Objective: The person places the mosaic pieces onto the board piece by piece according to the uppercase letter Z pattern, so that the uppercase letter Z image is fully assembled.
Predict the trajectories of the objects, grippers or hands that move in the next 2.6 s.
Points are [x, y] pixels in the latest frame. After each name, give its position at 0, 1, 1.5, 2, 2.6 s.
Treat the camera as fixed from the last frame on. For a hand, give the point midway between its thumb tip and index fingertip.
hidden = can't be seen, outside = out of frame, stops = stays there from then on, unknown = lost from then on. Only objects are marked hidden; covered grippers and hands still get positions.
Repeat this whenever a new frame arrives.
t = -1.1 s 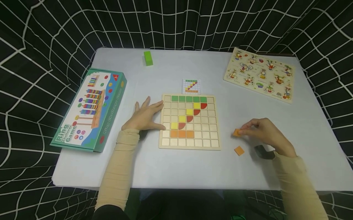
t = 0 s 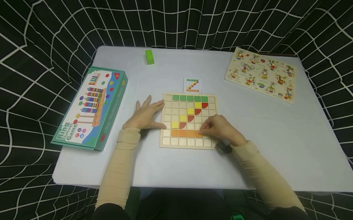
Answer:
right hand: [204, 133] [235, 134] [245, 144] [244, 151] unknown

